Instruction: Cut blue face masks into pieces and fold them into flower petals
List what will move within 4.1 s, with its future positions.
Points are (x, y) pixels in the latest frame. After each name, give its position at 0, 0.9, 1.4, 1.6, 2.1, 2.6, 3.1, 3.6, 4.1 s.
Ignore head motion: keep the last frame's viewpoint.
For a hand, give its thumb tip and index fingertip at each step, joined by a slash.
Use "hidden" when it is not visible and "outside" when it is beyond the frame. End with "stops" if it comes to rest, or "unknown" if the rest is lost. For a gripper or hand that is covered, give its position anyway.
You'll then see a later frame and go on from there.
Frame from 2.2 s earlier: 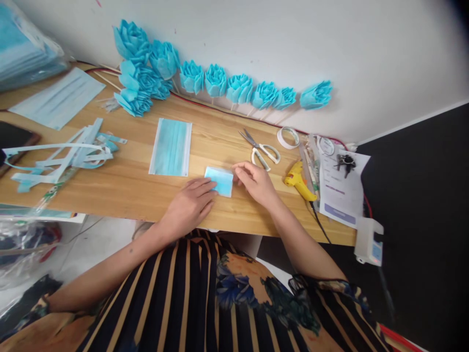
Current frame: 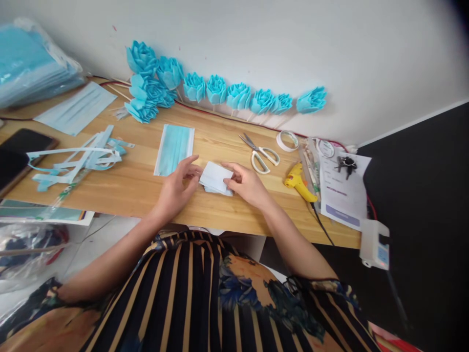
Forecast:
stack of cut blue mask pieces: (216, 178) (219, 180) (218, 180) (218, 180) (219, 182) (218, 181) (219, 176) (222, 156) (226, 158)
left hand: (198, 179)/(198, 156) (200, 185)/(204, 170) (200, 184)/(204, 172) (201, 185)/(204, 170) (207, 194)/(219, 183) (213, 201)/(218, 201) (205, 183)/(198, 155) (220, 161)/(221, 156) (225, 162)/(224, 152)
right hand: (225, 181)/(220, 165) (242, 174)/(239, 164) (236, 179)/(229, 170) (236, 183)/(229, 176) (244, 179)/(237, 172) (217, 181)/(213, 167) (222, 176)/(223, 174) (227, 163)/(226, 152) (233, 164)/(231, 138)

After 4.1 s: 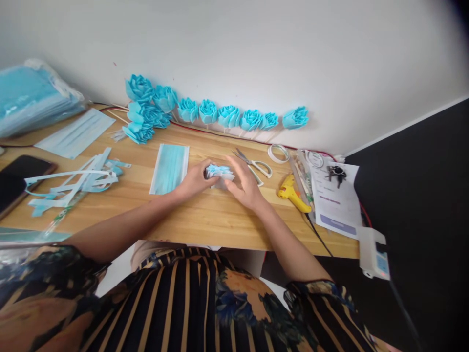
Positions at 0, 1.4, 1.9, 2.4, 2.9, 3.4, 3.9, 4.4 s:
stack of cut blue mask pieces: (219, 174) (216, 182) (213, 171) (210, 168) (210, 169) (212, 172) (224, 170) (219, 175)
left hand: (219, 177)/(218, 168) (220, 180)/(213, 182) (216, 172)/(212, 170) (213, 171)/(208, 164) (214, 172)/(208, 163) (217, 174)/(213, 170) stops
right hand: (226, 180)/(223, 156) (220, 174)/(218, 176) (225, 169)/(227, 159) (220, 174)/(224, 176) (216, 177)/(221, 179) (216, 177)/(216, 171) (227, 167)/(229, 167) (221, 172)/(223, 168)

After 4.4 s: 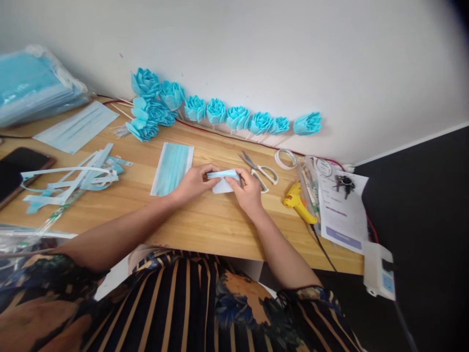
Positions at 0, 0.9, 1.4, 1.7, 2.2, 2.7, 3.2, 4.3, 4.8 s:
left hand: (220, 179)/(221, 175) (218, 177)/(215, 176) (217, 177)/(213, 178) (220, 179)/(221, 170) (215, 178)/(214, 179) (215, 169)/(217, 169) (219, 175)/(220, 176) (220, 175)/(217, 177) (216, 176)/(214, 176)

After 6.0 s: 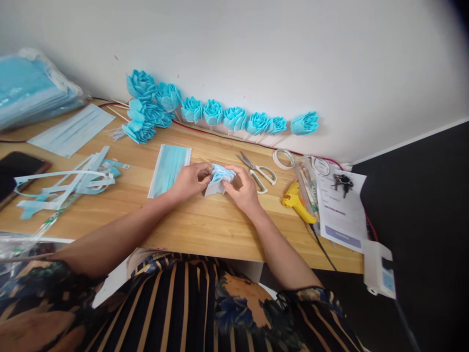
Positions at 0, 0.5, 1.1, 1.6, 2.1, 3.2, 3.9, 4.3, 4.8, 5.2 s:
left hand: (212, 178)/(212, 178) (213, 178)/(212, 178) (215, 172)/(213, 157) (215, 179)/(219, 164) (218, 180)/(219, 166) (216, 179)/(218, 164) (215, 175)/(217, 169) (216, 177)/(219, 170) (217, 181)/(220, 173) (216, 179)/(217, 176)
right hand: (224, 181)/(224, 169) (223, 180)/(224, 177) (229, 177)/(230, 175) (225, 178)/(232, 159) (222, 180)/(223, 167) (223, 179)/(226, 185) (222, 179)/(228, 174) (224, 180)/(225, 162) (221, 181)/(220, 164) (222, 180)/(219, 172)

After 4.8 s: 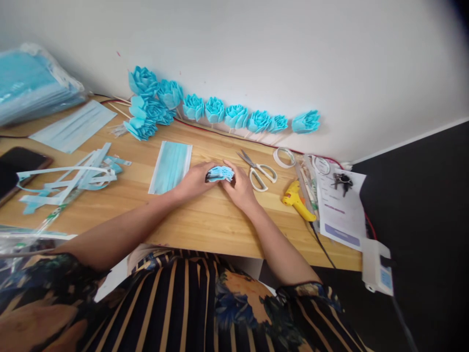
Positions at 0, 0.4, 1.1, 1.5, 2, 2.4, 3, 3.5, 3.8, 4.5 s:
left hand: (219, 179)/(222, 171) (217, 177)/(218, 174) (219, 175)/(221, 164) (221, 175)/(219, 171) (221, 173)/(217, 175) (221, 174)/(220, 173) (216, 178)/(217, 185) (221, 177)/(218, 176) (218, 179)/(215, 180) (219, 168)/(220, 168)
right hand: (222, 179)/(222, 162) (223, 177)/(220, 170) (215, 181)/(227, 152) (225, 173)/(231, 155) (221, 177)/(221, 169) (227, 175)/(226, 173) (222, 181)/(219, 176) (222, 179)/(222, 179) (221, 180)/(219, 186) (220, 179)/(220, 186)

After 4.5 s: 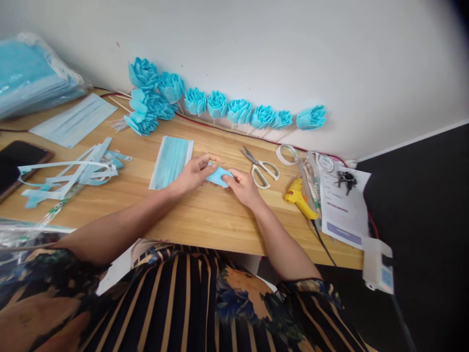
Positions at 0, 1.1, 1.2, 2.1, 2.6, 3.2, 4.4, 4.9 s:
stack of cut blue mask pieces: (219, 177) (227, 172) (228, 173) (224, 170) (226, 172) (225, 176) (223, 173) (224, 173)
left hand: (220, 165)/(222, 165) (218, 160)/(225, 164) (223, 170)/(227, 171) (221, 161)/(211, 171) (222, 166)/(217, 173) (224, 177)/(217, 179) (223, 173)/(219, 169) (222, 173)/(219, 171)
right hand: (222, 176)/(221, 183) (231, 169)/(230, 181) (230, 171)/(230, 184) (222, 174)/(219, 178) (223, 175)/(224, 176) (224, 173)/(226, 167) (225, 173)/(224, 169) (227, 175)/(226, 171)

